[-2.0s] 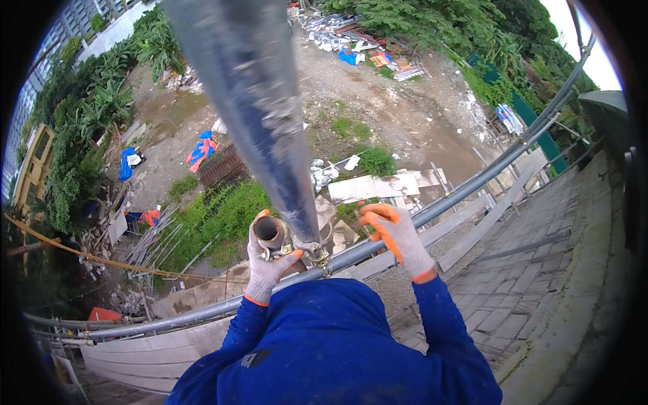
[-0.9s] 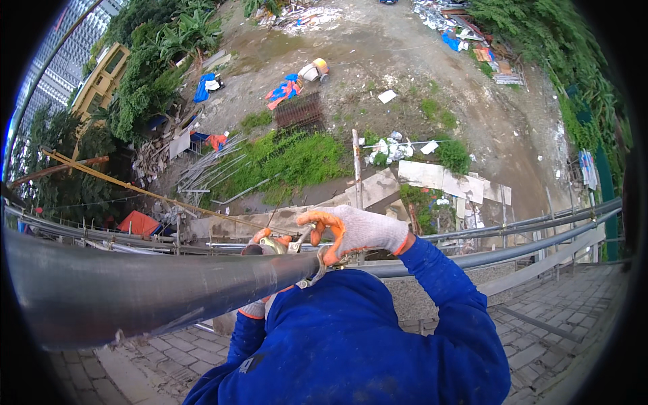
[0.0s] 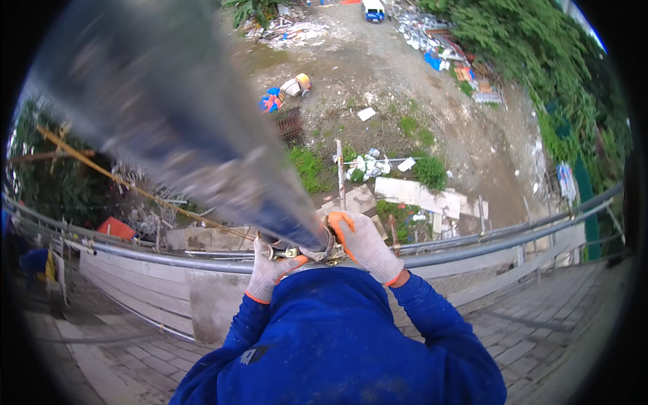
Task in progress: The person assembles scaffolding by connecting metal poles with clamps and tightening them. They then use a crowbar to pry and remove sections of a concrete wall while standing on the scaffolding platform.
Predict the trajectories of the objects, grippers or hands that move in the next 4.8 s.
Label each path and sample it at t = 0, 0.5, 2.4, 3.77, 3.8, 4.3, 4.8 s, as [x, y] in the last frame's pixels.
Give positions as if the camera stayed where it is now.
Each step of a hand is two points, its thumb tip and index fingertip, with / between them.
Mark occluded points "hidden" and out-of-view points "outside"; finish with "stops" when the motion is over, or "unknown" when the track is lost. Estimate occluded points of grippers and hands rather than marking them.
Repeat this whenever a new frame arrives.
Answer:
brass-coloured scaffold clamp: [316, 249] [318, 241] [332, 242] [308, 255] [308, 258] [311, 254] [307, 246]
left hand: [305, 260]/[281, 219] [309, 256]/[276, 208] [311, 259]/[283, 211] [306, 267]/[279, 221] [306, 268]/[279, 222] [300, 262]/[276, 227] [290, 256]/[265, 226]
right hand: [333, 220]/[333, 227] [346, 212]/[343, 214] [359, 224]/[361, 218] [331, 234]/[331, 230] [329, 232]/[331, 229] [325, 226]/[326, 227] [316, 221]/[323, 227]

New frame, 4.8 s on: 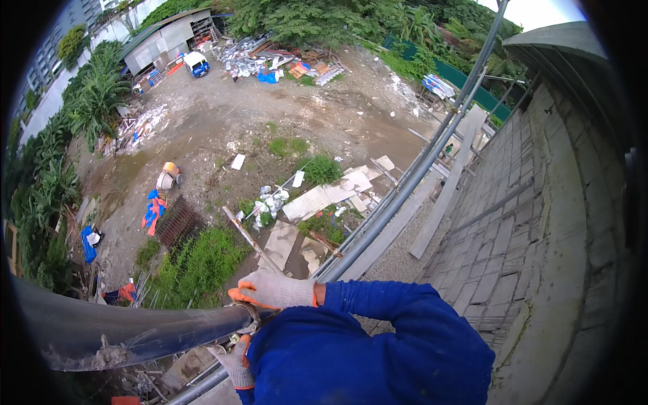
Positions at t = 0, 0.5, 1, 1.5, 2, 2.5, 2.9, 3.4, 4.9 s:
silver open-end wrench: hidden hidden hidden hidden hidden hidden hidden [310, 334] [235, 296]
brass-coloured scaffold clamp: [249, 320] [247, 324] [244, 328] [233, 328] [228, 322] [235, 322] [231, 324] [226, 326] [247, 310]
left hand: [245, 337]/[209, 327] [235, 340]/[205, 335] [234, 344]/[201, 335] [221, 338]/[190, 332] [224, 328]/[195, 318] [228, 325]/[199, 318] [221, 330]/[193, 324] [212, 335]/[194, 324] [202, 327]/[214, 310]
right hand: [235, 298]/[246, 297] [233, 297]/[243, 296] [233, 299]/[245, 301] [230, 297]/[242, 301] [230, 297]/[243, 300] [231, 293]/[240, 297] [232, 292]/[244, 301] [288, 281]/[284, 297] [235, 281]/[234, 277]

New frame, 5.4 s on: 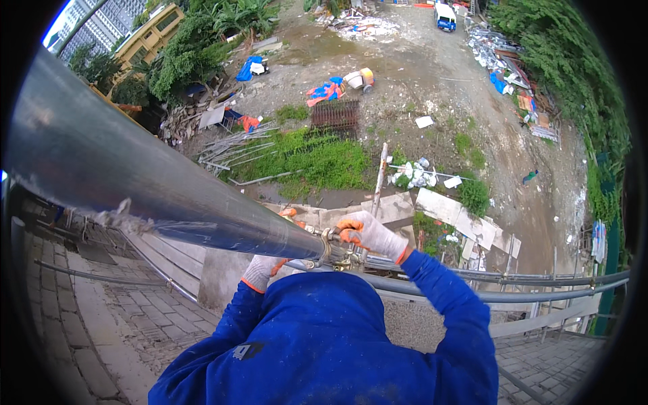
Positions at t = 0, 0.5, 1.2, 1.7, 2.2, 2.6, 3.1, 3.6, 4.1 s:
silver open-end wrench: [339, 233] [338, 235] [349, 247] [357, 256] [340, 233] hidden hidden hidden hidden
left hand: [283, 224]/[288, 211] [287, 229]/[289, 212] [299, 248]/[292, 217] [283, 219]/[296, 210] [285, 227]/[292, 211] [304, 247]/[296, 220] [310, 243]/[298, 210] [313, 246]/[302, 207] [304, 256]/[296, 212]
right hand: [339, 236]/[337, 232] [333, 238]/[335, 226] [337, 256]/[331, 271] [357, 261]/[361, 266] [348, 238]/[352, 223] [343, 231]/[336, 223] [338, 245]/[335, 240] [347, 241]/[344, 265] [344, 253]/[340, 264]

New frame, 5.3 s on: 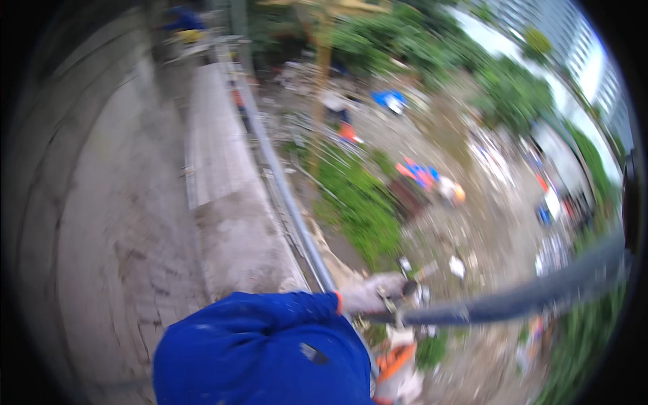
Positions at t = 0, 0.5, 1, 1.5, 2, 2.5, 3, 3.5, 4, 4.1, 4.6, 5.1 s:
silver open-end wrench: hidden [410, 324] [419, 313] [418, 310] [421, 311] [400, 308] [400, 308] hidden hidden hidden hidden [275, 208]
left hand: [394, 304]/[406, 287] [377, 277]/[382, 276] [377, 269]/[383, 273] [374, 269]/[381, 275] [381, 270]/[391, 279] [383, 286]/[388, 279] [378, 280]/[384, 269] [390, 300]/[397, 284] [396, 308]/[411, 281] [389, 308]/[403, 285] [266, 243]/[278, 233] [207, 203]/[207, 201]
right hand: [408, 348]/[395, 348] [409, 330]/[412, 335] [424, 318]/[436, 315] [422, 315]/[436, 306] [425, 306]/[438, 297] [398, 309]/[412, 299] [401, 303]/[408, 306] [414, 306]/[414, 309] [439, 295]/[431, 298] [420, 285]/[413, 290] [299, 230]/[302, 244] [268, 213]/[274, 223]

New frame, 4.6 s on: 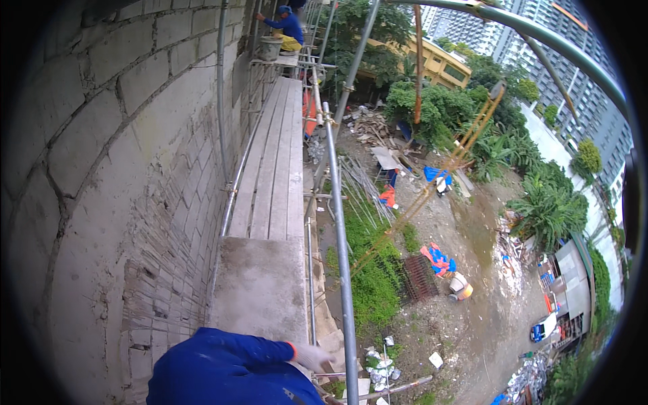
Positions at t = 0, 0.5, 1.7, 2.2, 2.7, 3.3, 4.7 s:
silver open-end wrench: hidden [336, 330] hidden [275, 74] [300, 64] [301, 48] [291, 47]
long steel crowbar: hidden hidden hidden hidden [295, 28] [282, 40] [279, 35]
left hand: [320, 373]/[333, 363] [263, 298]/[261, 290] [218, 194]/[214, 200] [244, 127]/[242, 129] [261, 92]/[260, 92] [280, 53]/[279, 54] [275, 55]/[274, 58]
right hand: [368, 389]/[361, 394] [328, 334]/[329, 344] [272, 54]/[276, 55] [280, 73]/[280, 75] [301, 65]/[300, 64] [301, 48]/[301, 49] [293, 47]/[290, 47]

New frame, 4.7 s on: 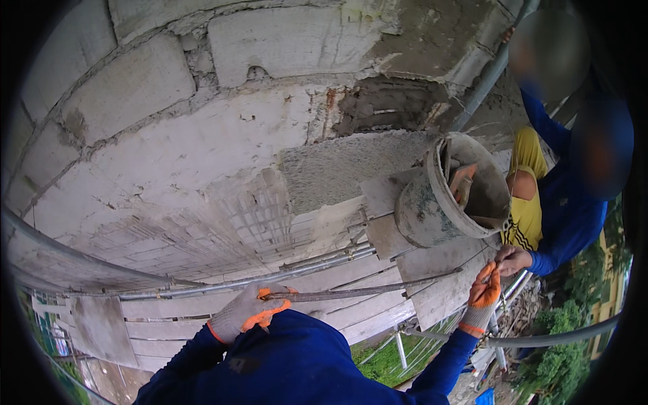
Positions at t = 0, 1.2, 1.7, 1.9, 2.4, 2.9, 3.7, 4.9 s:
long steel crowbar: [354, 292] [220, 261] [285, 213] [318, 188] [335, 180] [314, 202] [322, 195] [306, 201]
left hand: [288, 304]/[293, 296] [135, 217]/[135, 205] [200, 243]/[201, 229] [232, 236]/[233, 222] [324, 209]/[317, 200] [327, 193]/[332, 198] [334, 182]/[340, 190] [320, 188]/[326, 196]
right hand: [499, 271]/[498, 258] [284, 330]/[284, 334] [325, 259]/[322, 267] [335, 242]/[331, 249] [336, 247]/[343, 249] [342, 319]/[339, 330] [365, 322]/[362, 338] [354, 329]/[351, 342]

